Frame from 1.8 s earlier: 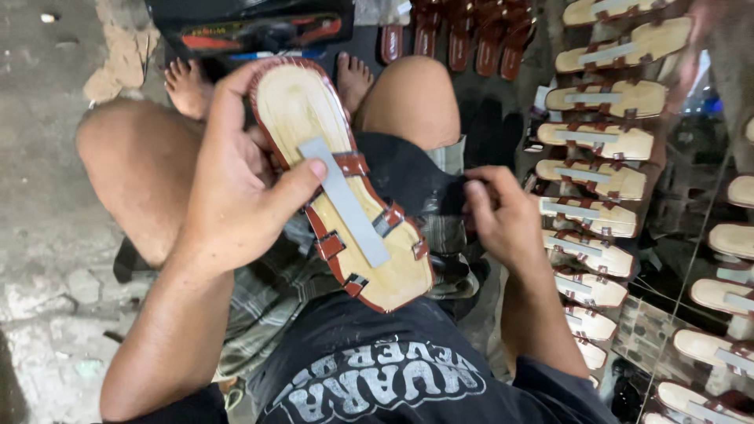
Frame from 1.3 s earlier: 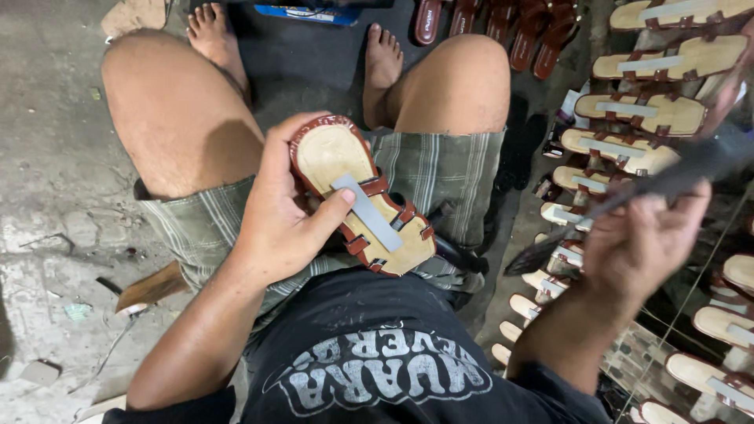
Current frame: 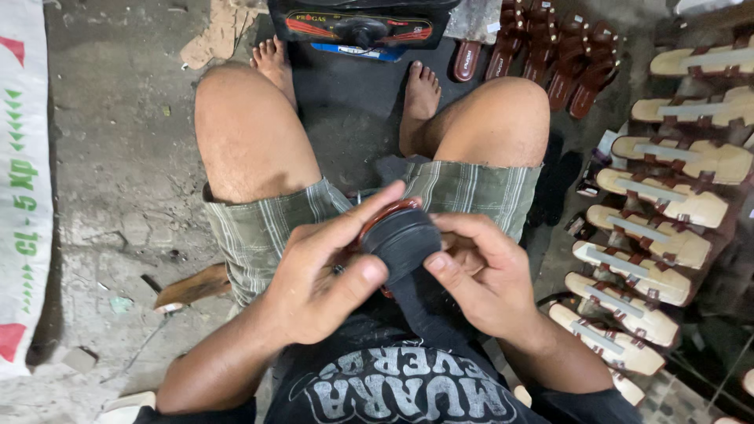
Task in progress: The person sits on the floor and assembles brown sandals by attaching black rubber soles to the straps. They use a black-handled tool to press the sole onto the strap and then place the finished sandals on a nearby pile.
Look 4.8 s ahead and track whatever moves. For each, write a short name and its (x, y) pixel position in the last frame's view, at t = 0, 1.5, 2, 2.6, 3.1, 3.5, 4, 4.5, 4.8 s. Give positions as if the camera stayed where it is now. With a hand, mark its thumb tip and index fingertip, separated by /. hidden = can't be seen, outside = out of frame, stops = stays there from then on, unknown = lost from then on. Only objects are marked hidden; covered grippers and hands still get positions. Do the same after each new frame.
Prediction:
brown strappy sandal: (386, 214) (467, 204) (468, 190) (466, 196) (466, 235) (476, 221) (454, 212) (410, 207) (406, 195)
black rubber sole: (415, 265) (481, 240) (483, 231) (465, 243) (476, 251) (466, 251) (449, 245) (416, 181) (408, 175)
left hand: (383, 262)/(395, 183) (408, 306)/(395, 229) (450, 265)/(434, 239) (448, 231)/(434, 220) (475, 268)/(480, 215) (443, 237)/(442, 211) (411, 224)/(412, 201) (329, 173)/(304, 151) (466, 210)/(479, 185)
right hand: (435, 261)/(435, 222) (527, 210)/(533, 196) (503, 214)/(521, 194) (511, 200)/(517, 189) (512, 244)/(519, 234) (514, 240)/(520, 226) (493, 221)/(535, 197) (473, 219)/(491, 184) (466, 216)/(486, 182)

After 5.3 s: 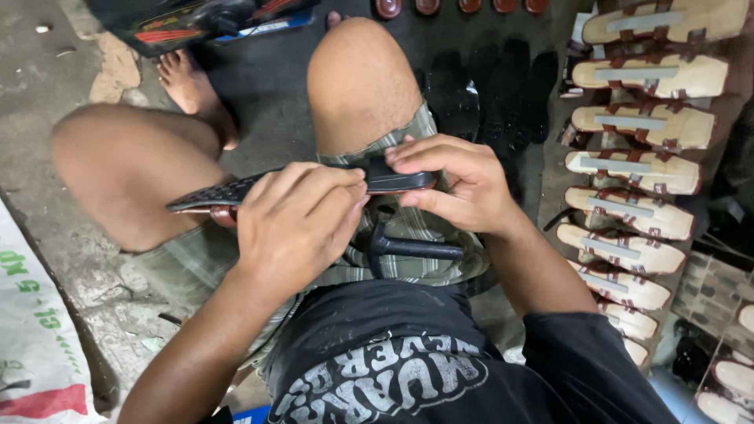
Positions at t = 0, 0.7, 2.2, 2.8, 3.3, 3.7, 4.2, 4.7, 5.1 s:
brown strappy sandal: (306, 200) (312, 181) (308, 245) (298, 246) (308, 230) (315, 241) (217, 175) (282, 215) (288, 227)
black rubber sole: (306, 183) (316, 168) (297, 217) (293, 215) (305, 201) (313, 206) hidden hidden hidden
left hand: (357, 200)/(357, 192) (345, 181)/(334, 173) (287, 279)/(200, 264) (291, 273)/(244, 264) (260, 250)/(241, 220) (286, 236)/(282, 209) (285, 356)/(254, 209) (181, 221)/(239, 169) (257, 230)/(256, 186)
right hand: (398, 205)/(397, 166) (415, 183)/(399, 153) (322, 264)/(297, 205) (301, 271)/(295, 244) (377, 198)/(349, 170) (339, 220)/(333, 195) (354, 271)/(333, 180) (335, 243)/(330, 218) (335, 235)/(337, 234)

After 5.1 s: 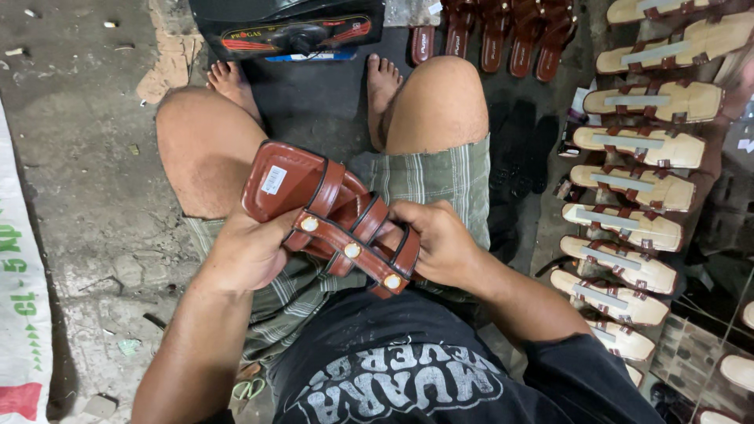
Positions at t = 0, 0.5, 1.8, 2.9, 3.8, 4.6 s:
brown strappy sandal: (336, 218) (330, 200) (307, 246) (310, 251) (307, 250) (313, 261)
black rubber sole: hidden (341, 172) (321, 246) (326, 248) (323, 247) (333, 258)
black-handled hammer-like tool: hidden hidden (421, 312) (402, 265) (398, 248) (395, 214)
left hand: (308, 217)/(313, 178) (345, 235)/(255, 121) (340, 315)/(295, 192) (325, 277)/(305, 200) (321, 270)/(263, 158) (314, 244)/(290, 163)
right hand: (379, 231)/(378, 232) (377, 264)/(374, 216) (379, 313)/(374, 302) (364, 289)/(356, 278) (360, 264)/(355, 253) (354, 240)/(347, 230)

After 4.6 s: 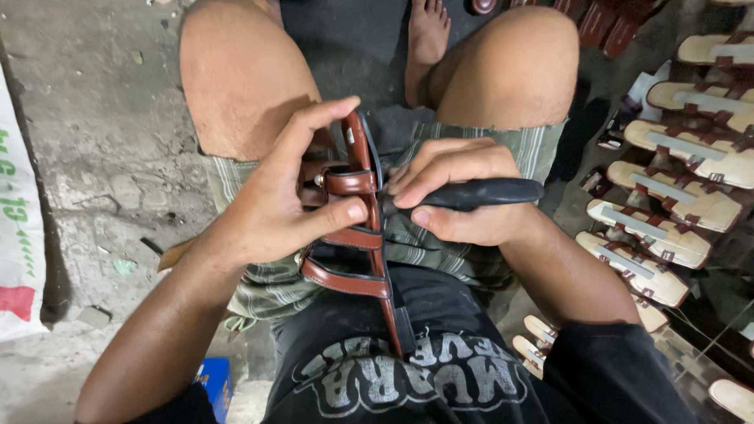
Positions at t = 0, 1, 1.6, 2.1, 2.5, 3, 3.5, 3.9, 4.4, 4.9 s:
brown strappy sandal: (359, 230) (415, 203) (427, 204) (425, 216) (456, 221) (424, 224) (407, 247) (396, 241) (404, 234) (402, 194)
black rubber sole: (383, 230) (439, 201) (453, 200) (453, 212) (485, 209) (448, 227) (430, 256) (424, 268) (424, 253) (417, 185)
black-handled hammer-like tool: (469, 194) (536, 238) (565, 253) (584, 254) (646, 255) (545, 266) (512, 275) (505, 277) (506, 260) (492, 294)
left hand: (363, 210)/(349, 105) (436, 248)/(437, 138) (446, 242)/(452, 160) (449, 231)/(441, 186) (483, 245)/(495, 121) (440, 281)/(477, 164) (426, 280)/(452, 221) (422, 291)/(452, 254) (429, 293)/(446, 193) (418, 232)/(364, 110)
right hand: (413, 215)/(408, 202) (476, 248)/(474, 231) (498, 248)/(495, 238) (511, 252)/(507, 239) (556, 267)/(549, 245) (484, 272)/(481, 264) (463, 286)/(460, 279) (457, 295)/(454, 286) (458, 288)/(449, 276) (432, 267)/(455, 243)

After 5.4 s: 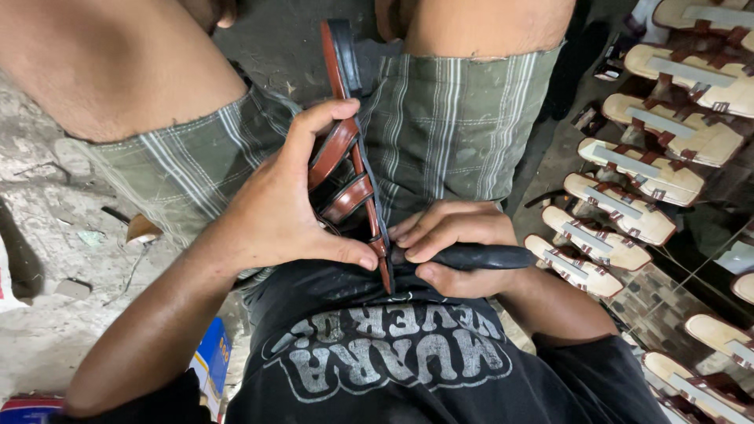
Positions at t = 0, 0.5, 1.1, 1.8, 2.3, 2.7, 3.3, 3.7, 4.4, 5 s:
brown strappy sandal: (351, 165) (349, 168) (362, 175) (366, 176) (362, 208) (371, 224) (371, 208) (372, 211) (400, 206) (481, 112)
black rubber sole: (368, 159) (364, 162) (379, 158) (389, 165) (381, 183) (394, 198) (395, 183) (399, 192) (424, 159) hidden
black-handled hammer-like tool: (465, 256) (459, 271) (474, 259) (489, 231) (488, 240) (499, 259) (502, 217) (498, 208) (457, 221) (472, 200)
left hand: (372, 262)/(344, 107) (377, 269)/(340, 107) (384, 282)/(370, 151) (386, 262)/(382, 146) (382, 261)/(356, 80) (388, 265)/(390, 130) (369, 231)/(363, 108) (372, 224)/(376, 119) (366, 145)/(412, 88) (385, 128)/(389, 43)
right hand: (420, 267)/(417, 254) (410, 276)/(413, 268) (420, 281)/(418, 271) (434, 260)/(431, 247) (441, 268)/(434, 255) (435, 286)/(437, 275) (436, 248)/(434, 236) (436, 237)/(434, 219) (469, 231)/(447, 179) (610, 111)/(609, 82)

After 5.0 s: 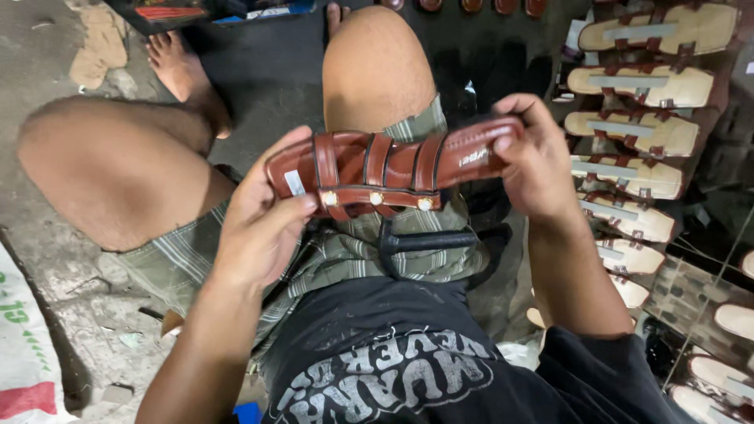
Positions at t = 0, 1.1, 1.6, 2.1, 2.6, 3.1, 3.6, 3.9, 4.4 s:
brown strappy sandal: (389, 168) (395, 176) (393, 182) (446, 40) (411, 14) outside outside stops
black rubber sole: hidden (396, 214) (412, 216) hidden hidden hidden hidden hidden hidden
left hand: (310, 202)/(304, 137) (247, 190)/(284, 155) (253, 200)/(280, 159) (412, 203)/(397, 156) (415, 104)/(392, 45) (417, 91)/(394, 36) outside outside outside
right hand: (506, 138)/(503, 113) (551, 190)/(491, 149) (549, 189)/(486, 142) (460, 152)/(450, 117) (416, 68)/(413, 55) (392, 13)/(388, 10) outside outside outside

